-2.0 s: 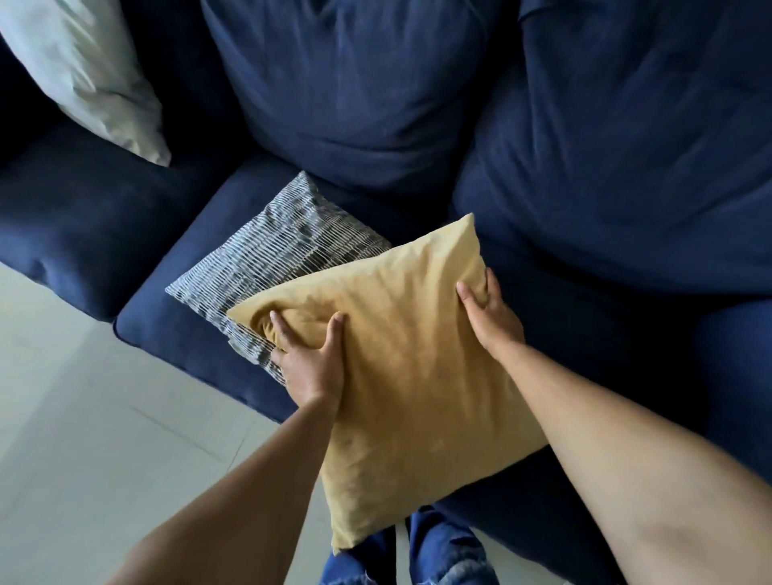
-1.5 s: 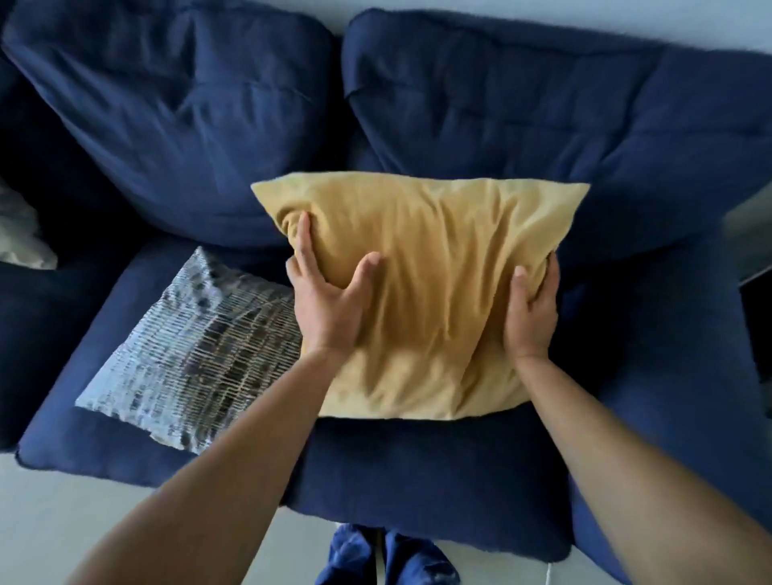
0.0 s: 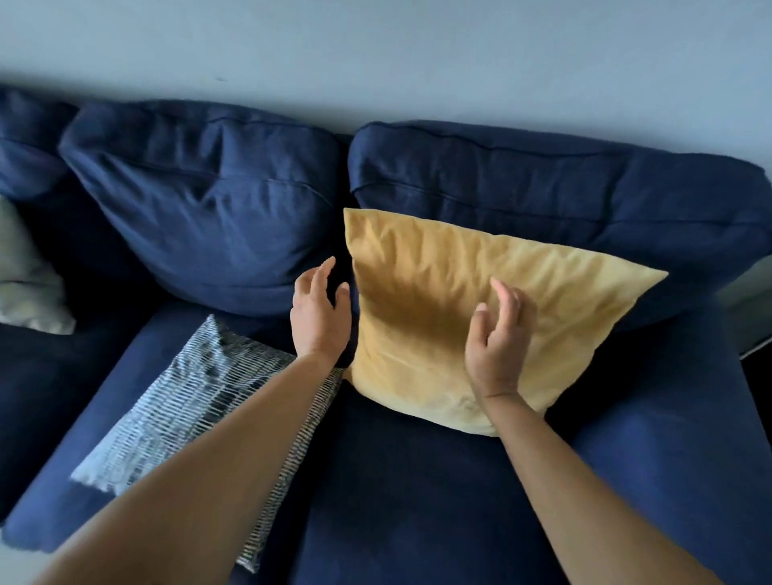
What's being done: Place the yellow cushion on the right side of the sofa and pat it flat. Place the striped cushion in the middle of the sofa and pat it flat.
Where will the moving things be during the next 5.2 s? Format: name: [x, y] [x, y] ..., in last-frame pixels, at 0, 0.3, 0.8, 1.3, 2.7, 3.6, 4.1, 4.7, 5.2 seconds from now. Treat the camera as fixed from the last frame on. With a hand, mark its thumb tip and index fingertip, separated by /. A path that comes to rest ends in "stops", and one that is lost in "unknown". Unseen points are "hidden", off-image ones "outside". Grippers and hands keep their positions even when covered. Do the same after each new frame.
black and white striped cushion: [199, 404] [199, 404] [178, 424] [177, 410] [182, 266] [220, 274] [220, 273] [214, 272] [189, 272]
left hand: [342, 282]/[327, 257] [257, 323]/[250, 303] [178, 371]/[169, 353] [171, 357]/[164, 337] [145, 228]/[129, 200] [178, 241]/[173, 213] [201, 273]/[196, 245] [177, 236]/[172, 208] [130, 198]/[140, 204]
right hand: [485, 308]/[496, 285] [355, 334]/[360, 317] [264, 389]/[306, 388] [252, 364]/[295, 361] [226, 236]/[249, 215] [249, 286]/[258, 254] [241, 261]/[246, 231] [242, 251]/[247, 221] [266, 229]/[270, 231]

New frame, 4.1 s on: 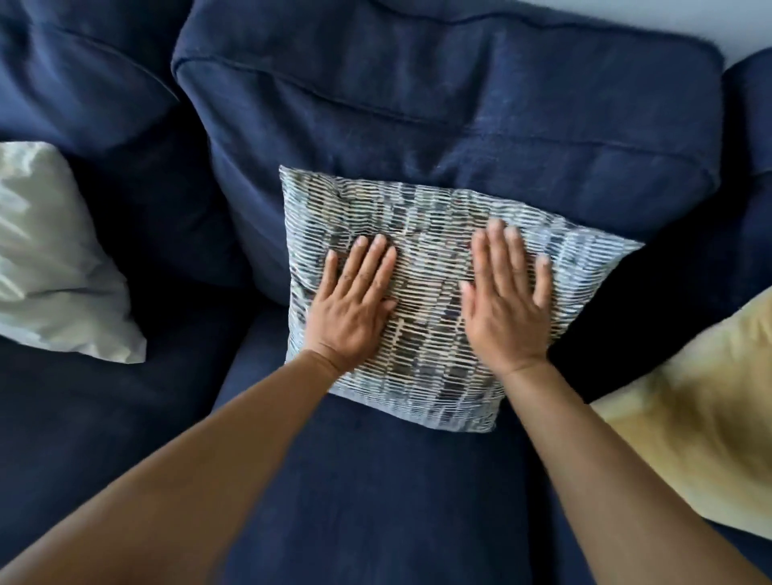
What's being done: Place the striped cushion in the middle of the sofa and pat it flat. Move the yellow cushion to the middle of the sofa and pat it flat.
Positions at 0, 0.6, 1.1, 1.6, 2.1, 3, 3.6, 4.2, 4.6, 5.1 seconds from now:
yellow cushion: [718, 416] [718, 416] [718, 416] [718, 416] [718, 416] [718, 416] [718, 416] [718, 416] [718, 416] outside
black and white striped cushion: [428, 296] [426, 296] [412, 303] [428, 298] [425, 289] [417, 289] [417, 298] [410, 301] stops
left hand: [392, 294]/[386, 247] [357, 231]/[348, 182] [315, 162]/[313, 174] [364, 238]/[345, 183] [351, 272]/[337, 225] [389, 364]/[370, 288] [370, 255]/[367, 196] [435, 279]/[424, 216] [738, 394]/[701, 321] outside
right hand: [469, 278]/[491, 229] [480, 264]/[501, 213] [573, 234]/[564, 236] [517, 232]/[547, 189] [500, 283]/[547, 242] [417, 316]/[463, 258] [439, 289]/[459, 227] [624, 313]/[658, 271] outside outside

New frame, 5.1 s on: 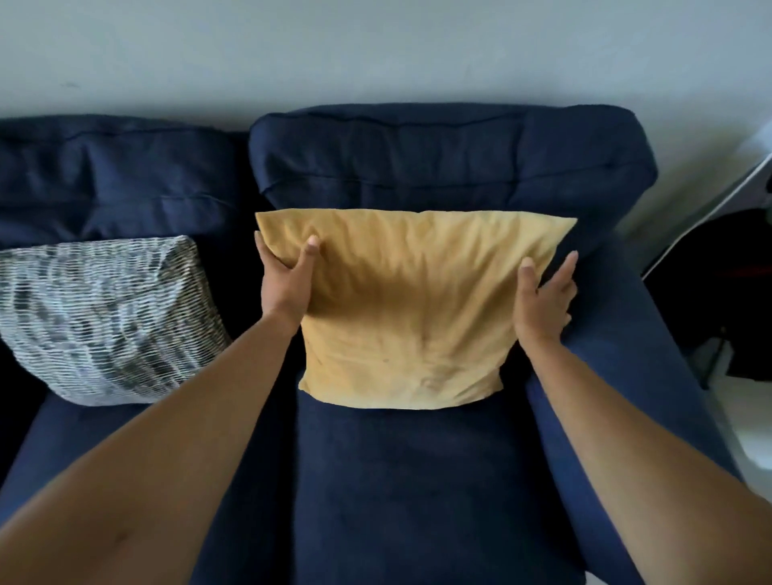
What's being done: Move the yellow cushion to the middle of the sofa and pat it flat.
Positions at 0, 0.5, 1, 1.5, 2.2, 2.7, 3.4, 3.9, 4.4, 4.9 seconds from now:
yellow cushion: [413, 308] [408, 305] [407, 301] [409, 290] [409, 290] [411, 288] [409, 295] [409, 294] [403, 297] [403, 298]
left hand: [313, 235]/[267, 231] [300, 251]/[274, 252] [378, 292]/[354, 258] [367, 257]/[358, 224] [398, 302]/[386, 264] [365, 291]/[348, 258] [395, 372]/[376, 316] [385, 293]/[367, 252] [276, 213]/[249, 207] [285, 204]/[254, 181]
right hand: [528, 261]/[571, 254] [505, 240]/[536, 226] [407, 274]/[400, 243] [381, 279]/[377, 244] [445, 269]/[456, 234] [374, 314]/[388, 273] [416, 352]/[430, 298] [410, 296]/[422, 250] [507, 208]/[529, 184] [519, 193]/[528, 176]

